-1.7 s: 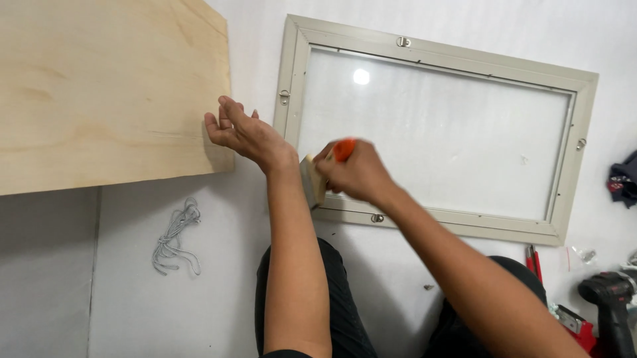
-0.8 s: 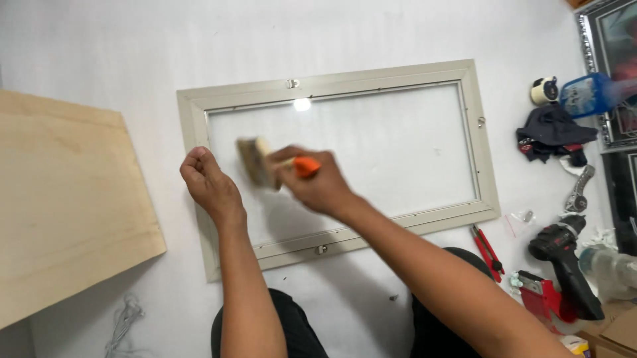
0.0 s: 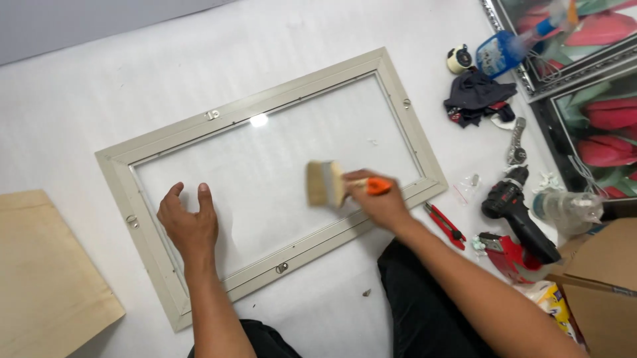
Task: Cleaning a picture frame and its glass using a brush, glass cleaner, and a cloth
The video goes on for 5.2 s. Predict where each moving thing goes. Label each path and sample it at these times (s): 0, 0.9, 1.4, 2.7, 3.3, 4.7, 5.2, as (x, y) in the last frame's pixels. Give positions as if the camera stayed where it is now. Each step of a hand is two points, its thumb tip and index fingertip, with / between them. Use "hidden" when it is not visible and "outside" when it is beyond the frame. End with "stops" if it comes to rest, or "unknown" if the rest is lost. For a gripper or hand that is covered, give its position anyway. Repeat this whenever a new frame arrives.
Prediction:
wooden paintbrush with orange tip: (340, 185) (467, 163) stops
blue glass cleaner spray bottle: (510, 50) (510, 50) (510, 50) (481, 122) (298, 314) (321, 287) (337, 279)
left hand: (203, 185)/(182, 186) (223, 183)/(207, 182) (259, 187)/(221, 172) (207, 184)/(186, 185) (114, 202)/(124, 200) (126, 197)/(137, 197) (142, 194)/(149, 195)
right hand: (352, 192)/(347, 178) (479, 205)/(472, 189) (506, 168)/(509, 156) (518, 84)/(509, 81) (254, 281)/(257, 270) (293, 242)/(295, 233) (319, 238)/(316, 225)

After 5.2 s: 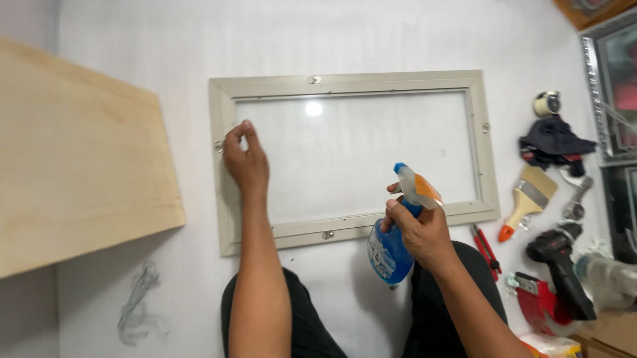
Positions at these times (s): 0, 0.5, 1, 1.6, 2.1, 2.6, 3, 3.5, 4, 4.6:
blue glass cleaner spray bottle: (396, 239) (552, 146) (533, 119) (518, 117) stops
white wiping tissue: (571, 176) (571, 176) (571, 176) (571, 176) (571, 176) (571, 176) (603, 191) (429, 194) (388, 200) (385, 192)
left hand: (250, 125)/(249, 130) (266, 125)/(258, 128) (271, 124)/(260, 124) (292, 126)/(276, 127) (285, 126)/(274, 127) (279, 132)/(269, 130) (298, 126)/(281, 126) (387, 191)/(378, 172) (388, 212)/(381, 185) (364, 205)/(358, 203)
right hand: (391, 200)/(389, 190) (584, 120)/(601, 112) (552, 114)/(566, 105) (581, 277)/(589, 268) (581, 283)/(585, 273) (559, 204)/(555, 193) (600, 207)/(592, 203) (425, 206)/(429, 190) (390, 201)/(386, 206) (398, 197)/(394, 188)

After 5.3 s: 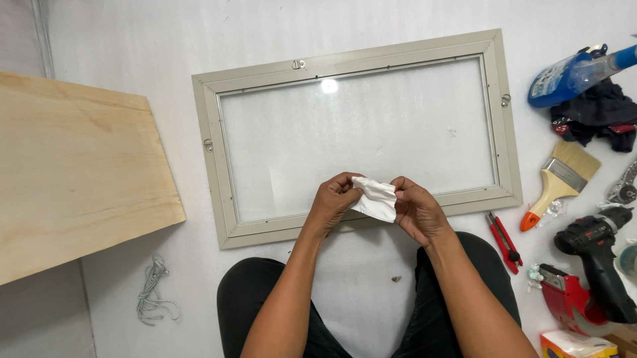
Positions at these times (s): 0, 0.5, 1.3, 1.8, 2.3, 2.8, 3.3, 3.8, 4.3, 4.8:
white wiping tissue: (374, 198) (372, 188) (370, 193) (373, 188) (390, 189) (408, 162) (291, 199) (348, 171) (305, 162) (246, 110)
left hand: (362, 193)/(365, 183) (357, 184)/(351, 185) (371, 197)/(366, 191) (367, 187)/(362, 176) (346, 185)/(325, 153) (240, 235)/(196, 206) (244, 233)/(200, 202) (201, 185)/(194, 178) (190, 143)/(174, 141) (182, 140)/(178, 145)
right hand: (399, 195)/(392, 190) (400, 185)/(397, 174) (388, 184)/(380, 175) (383, 191)/(379, 183) (384, 189)/(387, 181) (397, 173)/(410, 158) (290, 224)/(300, 193) (353, 177)/(365, 166) (313, 169)/(311, 163) (252, 109)/(258, 112)

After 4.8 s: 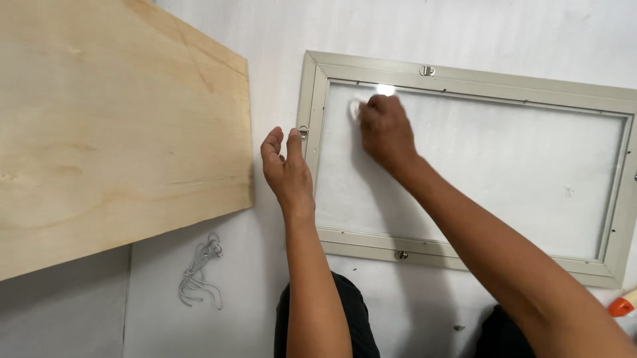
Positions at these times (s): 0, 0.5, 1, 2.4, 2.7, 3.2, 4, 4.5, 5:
white wiping tissue: (356, 109) (349, 98) (563, 192) (602, 204) (385, 169) (599, 168) (560, 138) (453, 117) (406, 207)
left hand: (298, 130)/(281, 130) (301, 133)/(286, 133) (349, 166)/(306, 134) (373, 151)/(339, 125) (385, 145)/(354, 123) (384, 145)/(348, 121) (343, 135)/(329, 115) (347, 134)/(332, 119) (358, 137)/(338, 125)
right hand: (360, 110)/(363, 114) (357, 103)/(355, 104) (570, 198)/(569, 200) (598, 215)/(596, 214) (387, 182)/(383, 184) (595, 178)/(590, 174) (554, 148)/(554, 147) (455, 130)/(453, 131) (412, 219)/(410, 218)

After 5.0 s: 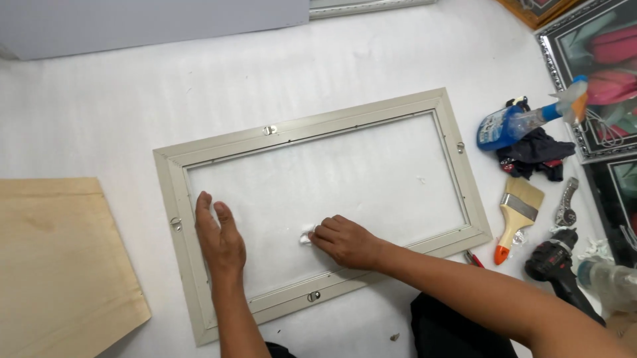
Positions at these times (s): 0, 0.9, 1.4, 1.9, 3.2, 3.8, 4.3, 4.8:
white wiping tissue: (308, 235) (286, 277) (244, 270) (232, 270) hidden (394, 210) (383, 217) (273, 265)
left hand: (215, 201)/(205, 194) (172, 210)/(180, 198) (128, 228)/(161, 215) (124, 231)/(164, 219) (164, 209)/(183, 207) (230, 193)/(212, 194) (353, 210)/(346, 193) (254, 197)/(244, 191)
right hand: (315, 243)/(316, 242) (296, 281)/(291, 281) (256, 267)/(254, 269) (245, 262)/(244, 261) (251, 245)/(247, 245) (399, 223)/(395, 215) (399, 226)/(397, 207) (282, 269)/(281, 266)

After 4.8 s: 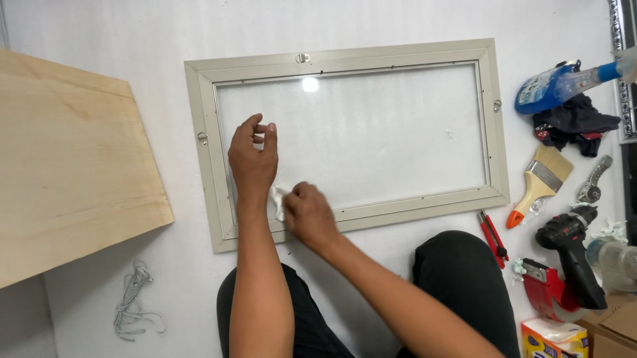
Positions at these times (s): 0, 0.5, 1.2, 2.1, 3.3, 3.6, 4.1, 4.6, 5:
white wiping tissue: (280, 201) (394, 161) (469, 164) (377, 148) (376, 124) (426, 106) (406, 103) (227, 127) (477, 82)
left hand: (271, 126)/(262, 119) (250, 117)/(243, 114) (247, 117)/(240, 115) (256, 119)/(247, 118) (264, 120)/(254, 122) (271, 113)/(261, 116) (246, 118)/(239, 122) (246, 126)/(235, 125) (251, 115)/(244, 119)
right hand: (287, 207)/(287, 204) (403, 172)/(399, 174) (476, 172)/(472, 174) (387, 150)/(384, 151) (386, 132)/(383, 128) (430, 117)/(427, 119) (417, 111)/(414, 109) (272, 131)/(270, 133) (479, 95)/(480, 93)

